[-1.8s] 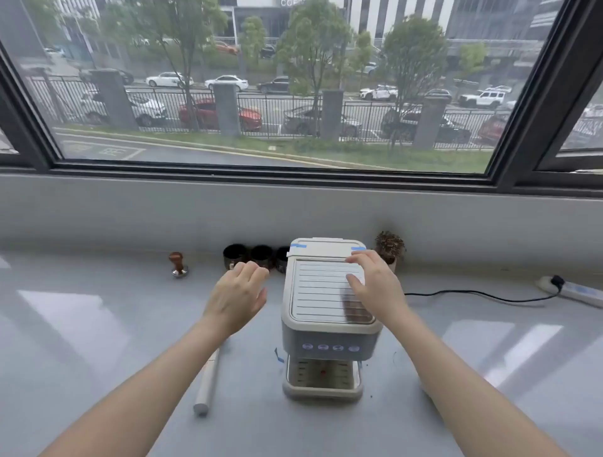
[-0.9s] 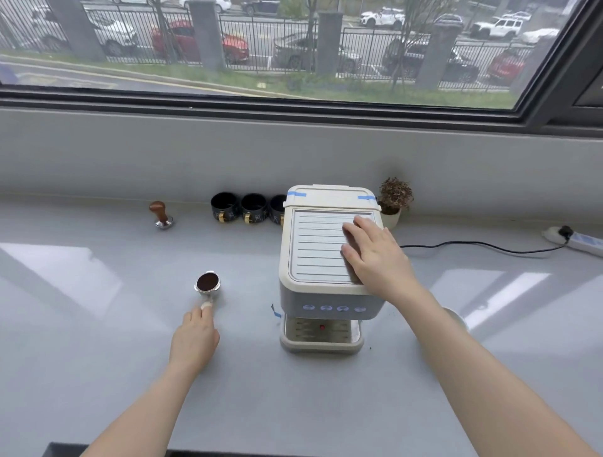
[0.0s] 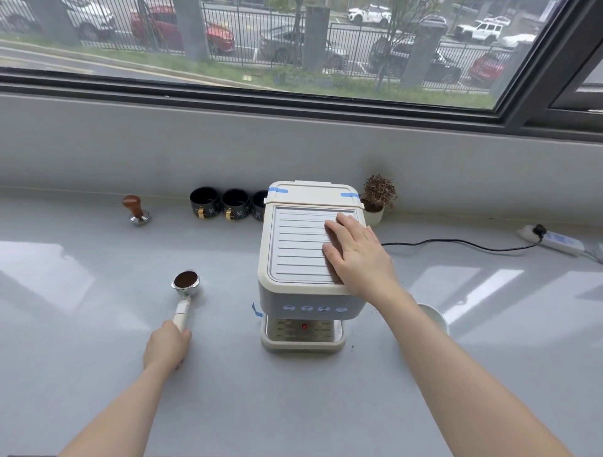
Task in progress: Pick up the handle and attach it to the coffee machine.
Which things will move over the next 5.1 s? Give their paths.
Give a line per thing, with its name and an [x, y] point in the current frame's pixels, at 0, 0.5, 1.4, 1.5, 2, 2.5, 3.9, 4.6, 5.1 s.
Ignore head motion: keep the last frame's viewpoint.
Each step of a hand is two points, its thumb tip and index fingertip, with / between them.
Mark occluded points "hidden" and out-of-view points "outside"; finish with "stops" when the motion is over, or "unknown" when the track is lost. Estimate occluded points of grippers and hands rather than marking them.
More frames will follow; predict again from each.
portafilter with cream handle: [182, 308] [194, 313] [271, 344] [274, 341] [275, 333] [273, 329] [281, 331] [297, 338] [301, 337]
left hand: [181, 333]/[174, 340] [185, 340]/[180, 349] [254, 362]/[248, 370] [258, 359]/[253, 365] [267, 342]/[264, 350] [269, 333]/[270, 338] [275, 342]/[278, 343] [302, 351]/[293, 357] [307, 349]/[298, 358]
right hand: [328, 241]/[328, 220] [327, 241]/[328, 220] [326, 242]/[329, 220] [326, 241]/[329, 219] [326, 241]/[328, 220] [327, 241]/[329, 220] [327, 241]/[329, 219] [337, 237]/[334, 222] [343, 235]/[341, 221]

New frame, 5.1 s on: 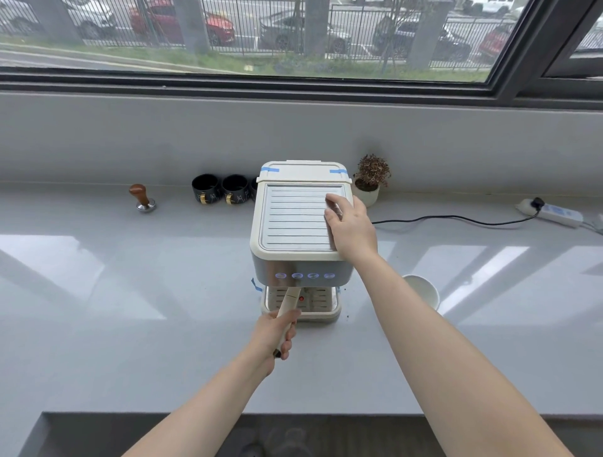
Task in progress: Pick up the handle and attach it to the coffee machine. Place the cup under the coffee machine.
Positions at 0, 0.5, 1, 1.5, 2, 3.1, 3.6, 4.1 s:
left hand: [300, 314]/[292, 322] [306, 314]/[299, 324] [309, 314]/[303, 325] [313, 314]/[308, 325] [314, 314]/[310, 326] [310, 314]/[310, 328] [312, 316]/[312, 326] [315, 315]/[312, 326]
right hand: [330, 207]/[328, 195] [332, 207]/[329, 195] [333, 208]/[330, 196] [341, 209]/[333, 194] [343, 209]/[335, 194] [344, 210]/[335, 195] [347, 215]/[333, 204] [411, 292]/[400, 282]

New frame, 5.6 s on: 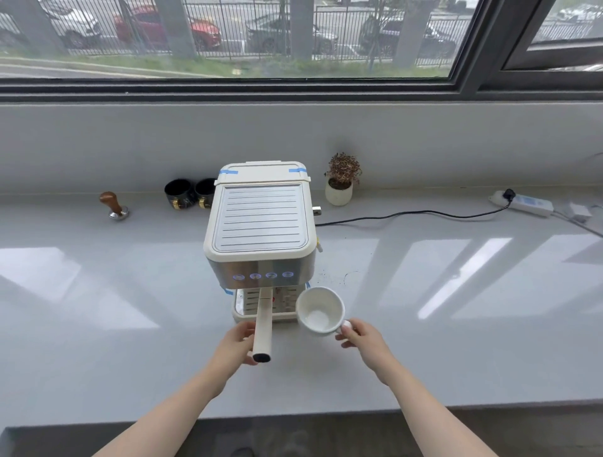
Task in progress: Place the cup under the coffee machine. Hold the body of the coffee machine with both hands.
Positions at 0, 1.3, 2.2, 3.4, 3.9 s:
white cup: [320, 311] [264, 296] stops
left hand: [259, 335]/[265, 328] [275, 334]/[274, 335] [272, 330]/[263, 321] [243, 284]/[207, 237] [243, 285]/[208, 238]
right hand: [343, 326]/[337, 333] [290, 300]/[290, 310] [309, 272]/[311, 270] [266, 277]/[306, 228] [278, 283]/[308, 231]

